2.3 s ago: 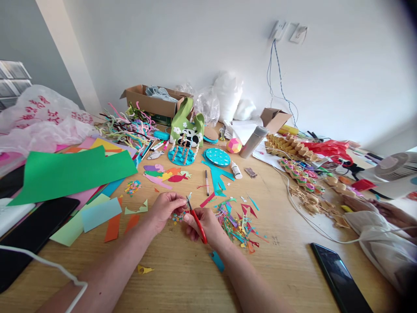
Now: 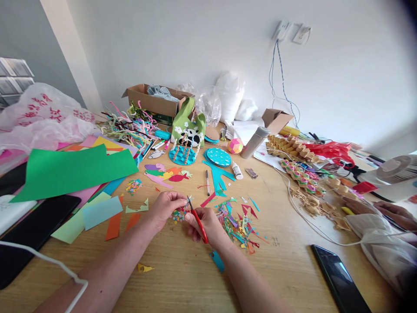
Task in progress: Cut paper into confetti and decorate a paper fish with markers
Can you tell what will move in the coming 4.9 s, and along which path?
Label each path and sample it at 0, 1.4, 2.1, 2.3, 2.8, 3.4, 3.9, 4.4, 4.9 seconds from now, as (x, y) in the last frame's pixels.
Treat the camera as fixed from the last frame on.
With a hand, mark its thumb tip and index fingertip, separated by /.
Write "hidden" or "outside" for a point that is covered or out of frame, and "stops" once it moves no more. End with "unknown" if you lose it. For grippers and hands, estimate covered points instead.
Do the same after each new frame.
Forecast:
red-handled scissors: (197, 220) (209, 211) (215, 208) (215, 209) (215, 210) (215, 208) (199, 220) (195, 222) (195, 221)
small light blue paper strip: (188, 199) (191, 203) (193, 205) (192, 206) (192, 206) (185, 192) stops
left hand: (189, 201)/(187, 203) (190, 204)/(189, 206) (184, 211)/(179, 210) (186, 203)/(185, 202) (187, 201)/(184, 201) (189, 197)/(186, 199) (184, 190)/(182, 186) (186, 192)/(182, 181) (186, 192)/(183, 183)
right hand: (182, 217)/(190, 226) (192, 203)/(198, 206) (202, 198)/(205, 203) (200, 200)/(202, 203) (200, 200)/(203, 203) (203, 197)/(203, 202) (183, 212)/(191, 223) (179, 218)/(187, 228) (179, 217)/(187, 229)

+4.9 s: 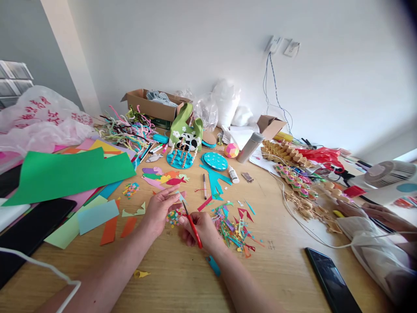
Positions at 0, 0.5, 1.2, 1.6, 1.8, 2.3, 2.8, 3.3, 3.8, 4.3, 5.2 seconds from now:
left hand: (183, 195)/(180, 186) (186, 199)/(183, 191) (186, 201)/(183, 202) (188, 203)/(185, 204) (188, 203)/(185, 204) (188, 203)/(185, 205) (188, 205)/(185, 206) stops

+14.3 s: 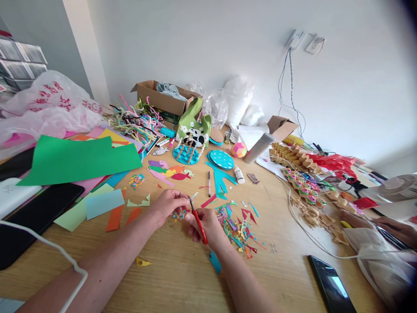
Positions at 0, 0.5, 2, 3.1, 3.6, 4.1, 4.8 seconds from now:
small light blue paper strip: (194, 197) (194, 197) (195, 198) (191, 206) stops

